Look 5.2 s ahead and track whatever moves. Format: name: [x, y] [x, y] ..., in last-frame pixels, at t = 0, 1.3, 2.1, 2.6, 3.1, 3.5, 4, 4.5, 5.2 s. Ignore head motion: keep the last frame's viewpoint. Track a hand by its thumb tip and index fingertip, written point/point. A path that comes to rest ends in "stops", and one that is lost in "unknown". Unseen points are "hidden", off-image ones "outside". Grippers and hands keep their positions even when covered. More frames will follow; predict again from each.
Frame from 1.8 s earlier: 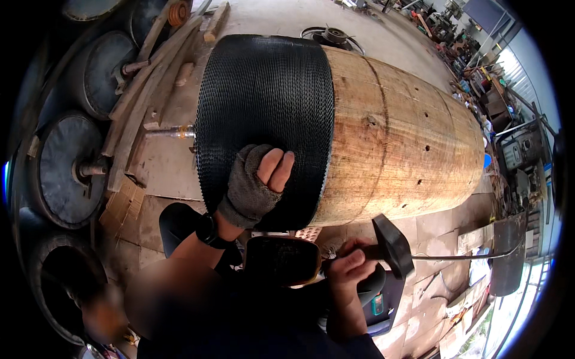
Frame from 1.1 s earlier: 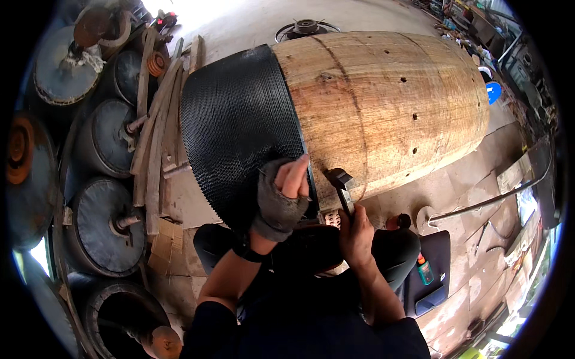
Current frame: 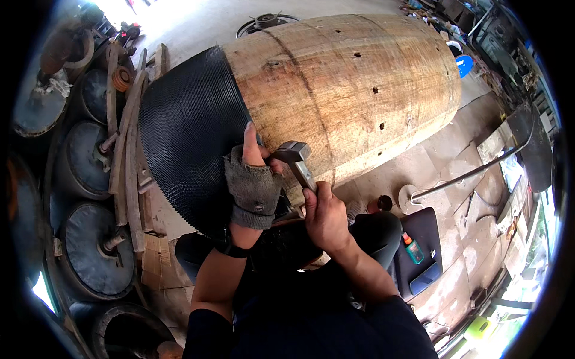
hammer with dark steel head: [299, 165] [293, 172] [302, 168] [332, 174] [340, 191] [315, 173] [308, 162] [367, 198] [367, 199]
left hand: [269, 158]/[251, 127] [302, 251]/[298, 248] [238, 169]/[237, 159] [238, 166]/[235, 153] [233, 162]/[234, 150] [236, 160]/[235, 146] stops
right hand: [305, 196]/[314, 192] [306, 198]/[312, 197] [316, 194]/[318, 198] [325, 197]/[322, 199] [329, 209]/[331, 206] [312, 197]/[316, 193] [312, 188]/[317, 193] [324, 198]/[321, 203] [331, 205]/[326, 203]

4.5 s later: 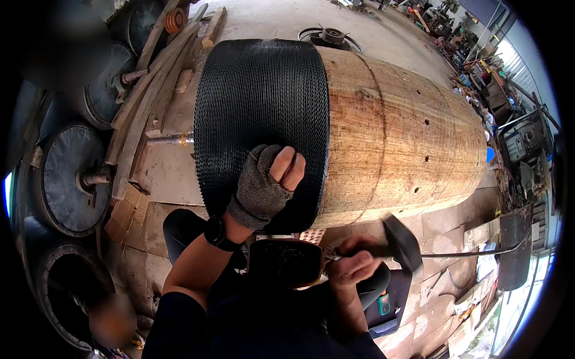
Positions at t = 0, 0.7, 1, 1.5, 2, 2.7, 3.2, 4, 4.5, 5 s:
hammer with dark steel head: [390, 249] [391, 250] [366, 234] [335, 223] [317, 246] [340, 238] [338, 219] [338, 209] [365, 231] [338, 208]
large wooden drum partly wrapped in black toothed strip: [341, 136] [341, 136] [341, 136] [340, 152] stops
left hand: [289, 166]/[305, 157] [290, 166]/[305, 155] [287, 166]/[302, 155] [276, 139]/[287, 130] [269, 132]/[283, 122] [311, 201]/[325, 186] [315, 196]/[327, 170] [316, 232]/[314, 206] [300, 274]/[297, 270] [310, 271]/[306, 264]
right hand: [354, 235]/[346, 237] [360, 245]/[352, 240] [347, 239]/[344, 240] [325, 245]/[334, 241] [316, 264]/[328, 252] [334, 261]/[334, 258] [334, 246]/[338, 239] [337, 237]/[341, 231] [348, 246]/[342, 244] [334, 235]/[336, 238]

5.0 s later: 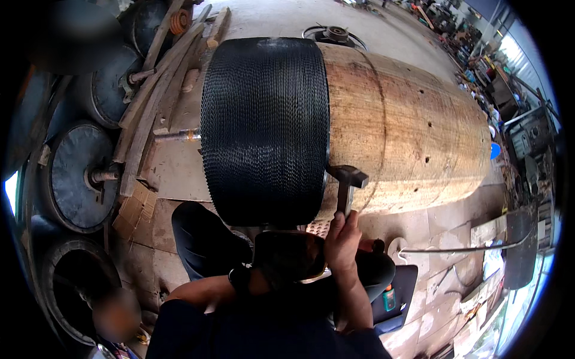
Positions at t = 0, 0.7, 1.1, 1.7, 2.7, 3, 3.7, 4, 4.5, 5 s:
hammer with dark steel head: [346, 188] [355, 190] [376, 216] [347, 209] [369, 227] [382, 236] [382, 230] [394, 255] [348, 205] [372, 244]
left hand: [315, 257]/[311, 249] [286, 151]/[303, 137] [289, 150]/[301, 138] [319, 193]/[334, 174] [319, 243]/[324, 224] [307, 269]/[305, 264] [312, 267]/[307, 263] [314, 269]/[309, 265] [317, 242]/[315, 236] [292, 165]/[309, 157]
right hand: [341, 216]/[344, 221] [346, 215]/[348, 222] [357, 230]/[353, 227] [340, 234]/[343, 237] [348, 240]/[351, 235] [353, 238]/[350, 240] [350, 236]/[349, 238] [360, 245]/[353, 244] [341, 231]/[345, 233] [352, 241]/[353, 236]

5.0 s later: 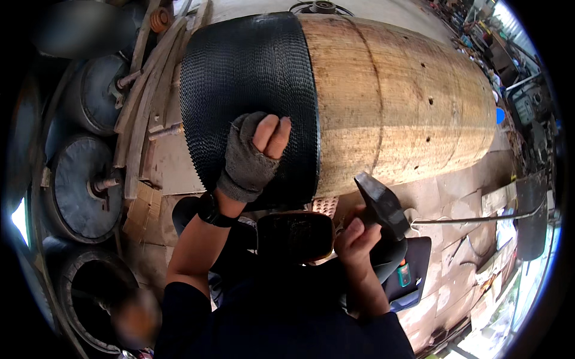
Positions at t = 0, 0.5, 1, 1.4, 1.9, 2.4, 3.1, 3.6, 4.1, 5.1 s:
hammer with dark steel head: [376, 212] [352, 187] [347, 183] [345, 178] [377, 211] [346, 181] [358, 192] [364, 198] [349, 198] [352, 194]
large wooden drum partly wrapped in black toothed strip: [336, 108] [340, 111] [340, 111] [340, 111] [340, 111] [340, 111] [340, 111] [339, 111] [344, 118] [344, 118]
left hand: [275, 134]/[290, 121] [308, 165]/[325, 150] [323, 169]/[329, 136] [323, 167]/[326, 131] [312, 243]/[315, 234] [310, 250]/[309, 243] [307, 221]/[307, 213] [271, 143]/[282, 128] [312, 178]/[326, 162] [328, 176]/[331, 143]
right hand: [352, 211]/[353, 206] [348, 213]/[348, 216] [343, 213]/[347, 212] [344, 210]/[349, 208] [350, 219]/[351, 214] [345, 210]/[345, 214] [349, 217]/[350, 218] [347, 208]/[349, 211] [343, 223]/[346, 224] [343, 219]/[351, 218]

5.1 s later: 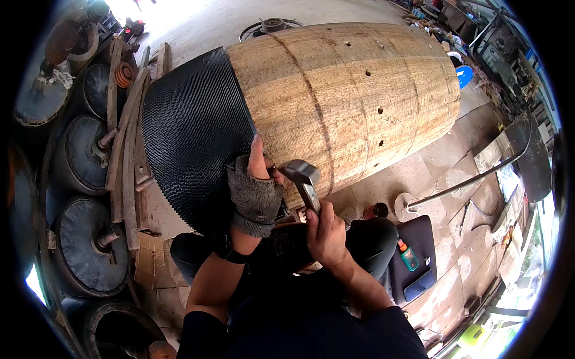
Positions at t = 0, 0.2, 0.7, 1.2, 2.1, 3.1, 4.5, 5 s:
hammer with dark steel head: [305, 184] [310, 181] [304, 185] [328, 193] [307, 175] [316, 177] [300, 245] [300, 245]
left hand: [273, 172]/[256, 137] [271, 176]/[246, 138] [243, 203]/[233, 186] [230, 175]/[215, 162] [224, 176]/[219, 159] [227, 174]/[221, 159] outside/[258, 357] [234, 341]/[229, 311]
right hand: [304, 212]/[314, 209] [310, 212]/[317, 207] [307, 214]/[311, 210] [315, 214]/[317, 208] [307, 202]/[311, 205] [311, 199]/[319, 202] [256, 322]/[256, 313] [335, 306]/[332, 303]

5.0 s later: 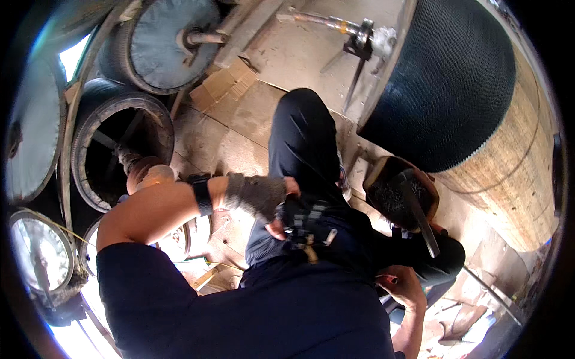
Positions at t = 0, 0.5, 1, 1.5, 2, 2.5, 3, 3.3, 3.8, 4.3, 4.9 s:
black power bank with round display: hidden hidden hidden hidden hidden [317, 231] [317, 231] [317, 231] [302, 216] [301, 216] [298, 220]
left hand: [275, 236]/[298, 202] [320, 243]/[341, 200] [300, 242]/[308, 234] [265, 240]/[266, 215] [304, 247]/[314, 206] [303, 254]/[317, 201] [293, 249]/[303, 199] [281, 240]/[285, 197] [277, 230]/[285, 198] [293, 233]/[281, 201] [281, 222]/[286, 205]
right hand: [380, 278]/[380, 273] [352, 233]/[353, 220] [348, 242]/[350, 236] [353, 236]/[357, 234] [345, 225]/[353, 227] [337, 215]/[346, 219] [338, 216]/[347, 221] [335, 219]/[344, 220] [319, 218]/[322, 216] [316, 220]/[318, 214] [307, 220]/[312, 216]

